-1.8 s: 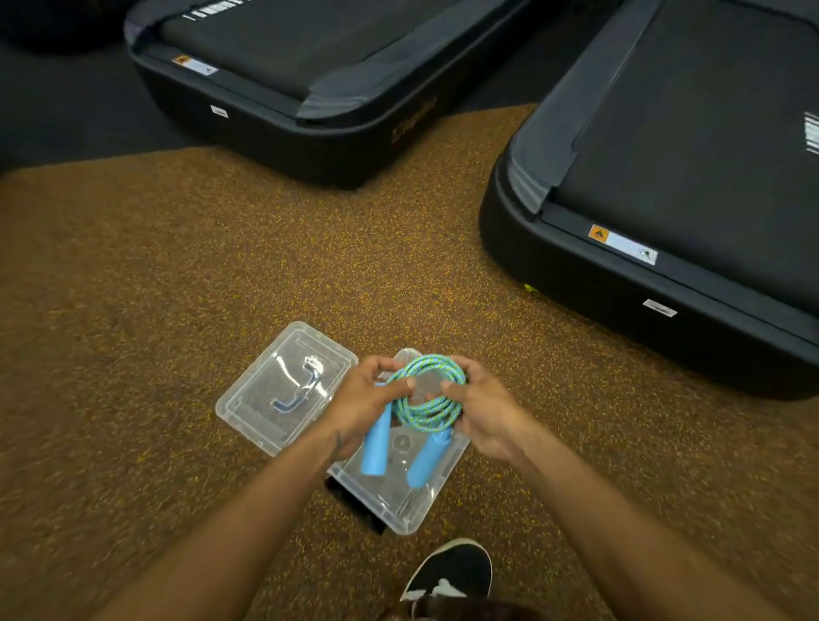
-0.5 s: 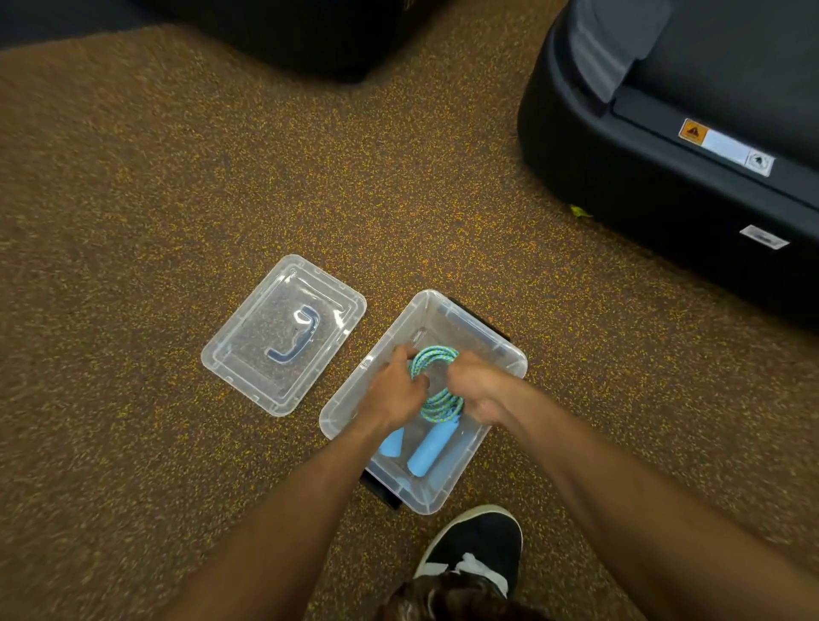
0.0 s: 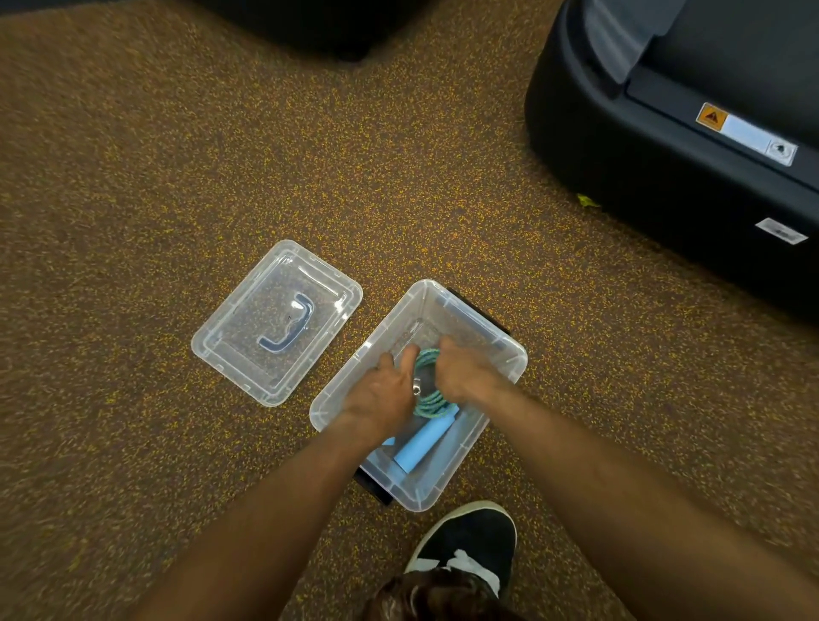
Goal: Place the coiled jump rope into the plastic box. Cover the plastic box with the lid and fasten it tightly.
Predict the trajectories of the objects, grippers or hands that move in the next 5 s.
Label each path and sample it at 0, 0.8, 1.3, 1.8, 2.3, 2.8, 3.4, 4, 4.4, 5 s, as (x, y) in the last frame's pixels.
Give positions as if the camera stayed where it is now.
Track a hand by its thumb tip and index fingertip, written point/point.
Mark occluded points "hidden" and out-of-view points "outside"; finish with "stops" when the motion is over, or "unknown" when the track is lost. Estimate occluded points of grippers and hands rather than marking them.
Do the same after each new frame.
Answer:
clear plastic lid with black handle: (278, 321) (278, 321) (278, 321) (278, 321) (282, 323) (286, 324) (301, 322) (319, 281) (309, 274) (360, 295)
left hand: (409, 398)/(414, 348) (408, 389)/(414, 365) (373, 351)/(373, 346) (269, 315)/(262, 312) (242, 327)/(231, 312) (222, 320)/(209, 301) (240, 300)/(239, 299) (231, 300)/(240, 291) (219, 300)/(211, 281) (297, 335)/(288, 323)
right hand: (449, 370)/(449, 338) (433, 368)/(435, 349) (415, 332)/(413, 327) (338, 271)/(339, 271) (335, 278)/(338, 263) (342, 280)/(349, 277) (353, 267)/(351, 270) (388, 227)/(384, 232) (406, 216)/(389, 217) (435, 178)/(433, 251)

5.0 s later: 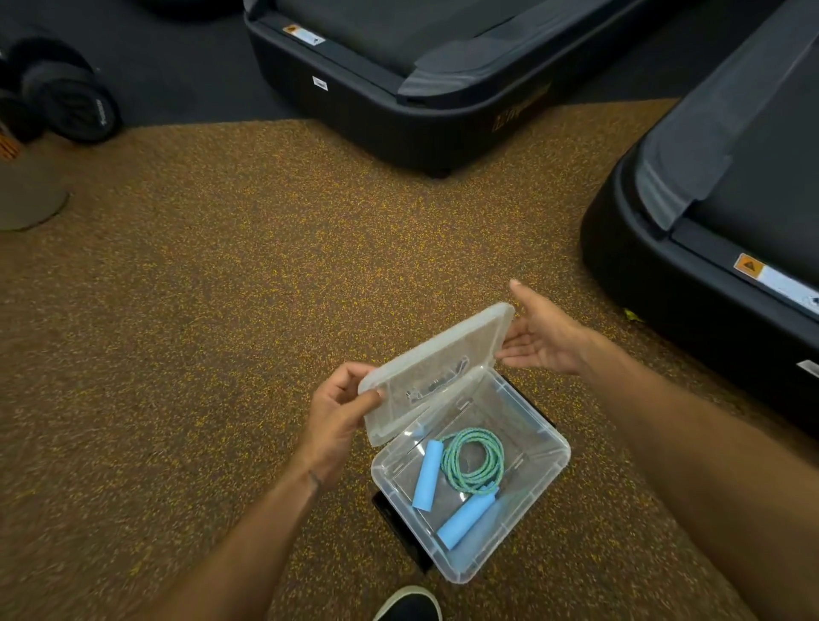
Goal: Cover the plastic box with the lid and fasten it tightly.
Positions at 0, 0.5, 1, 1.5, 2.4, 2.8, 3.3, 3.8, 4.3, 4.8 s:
clear plastic lid with black handle: (436, 371) (458, 397) (460, 431) (466, 458) (469, 471) stops
left hand: (383, 395)/(380, 385) (432, 393)/(428, 393) (436, 398)/(426, 381) (420, 390)/(436, 384) (438, 420)/(441, 403) (447, 422)/(442, 399) (517, 451)/(526, 410) (527, 472)/(528, 410) (524, 497)/(528, 412) (526, 495)/(527, 412)
right hand: (507, 287)/(495, 343) (513, 351)/(509, 357) (530, 374)/(511, 368) (538, 405)/(536, 396) (536, 423)/(538, 411) (535, 425)/(542, 417) (546, 388)/(547, 405) (556, 403)/(547, 406) (543, 413)/(535, 393) (548, 407)/(535, 392)

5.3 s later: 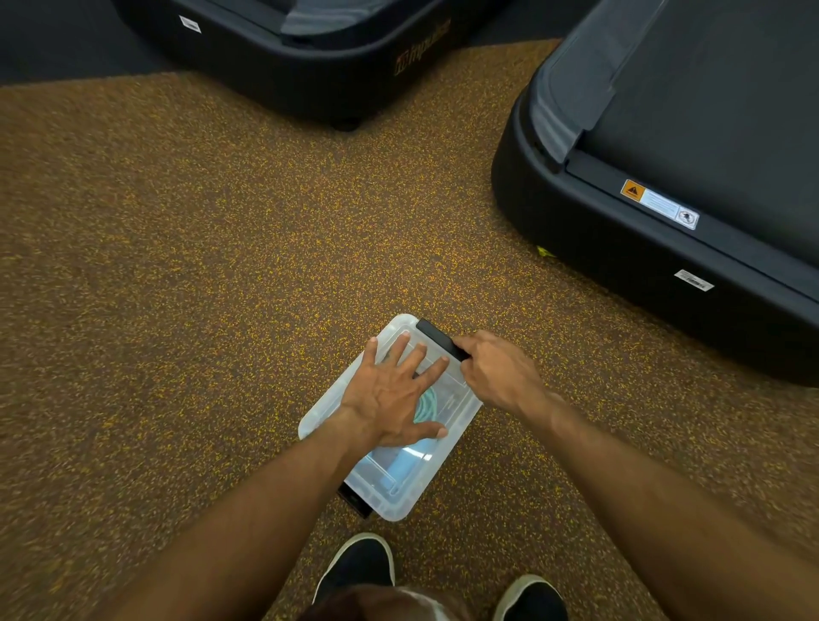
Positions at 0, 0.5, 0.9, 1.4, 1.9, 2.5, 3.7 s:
left hand: (451, 425)/(446, 351) (429, 421)/(438, 359) (378, 411)/(381, 366) (290, 438)/(285, 421) (275, 438)/(303, 449) (265, 451)/(313, 466) (327, 471)/(317, 468)
right hand: (465, 355)/(457, 333) (455, 373)/(458, 344) (448, 407)/(443, 373) (372, 496)/(359, 455) (365, 503)/(345, 459) (370, 497)/(349, 460) (387, 485)/(348, 460)

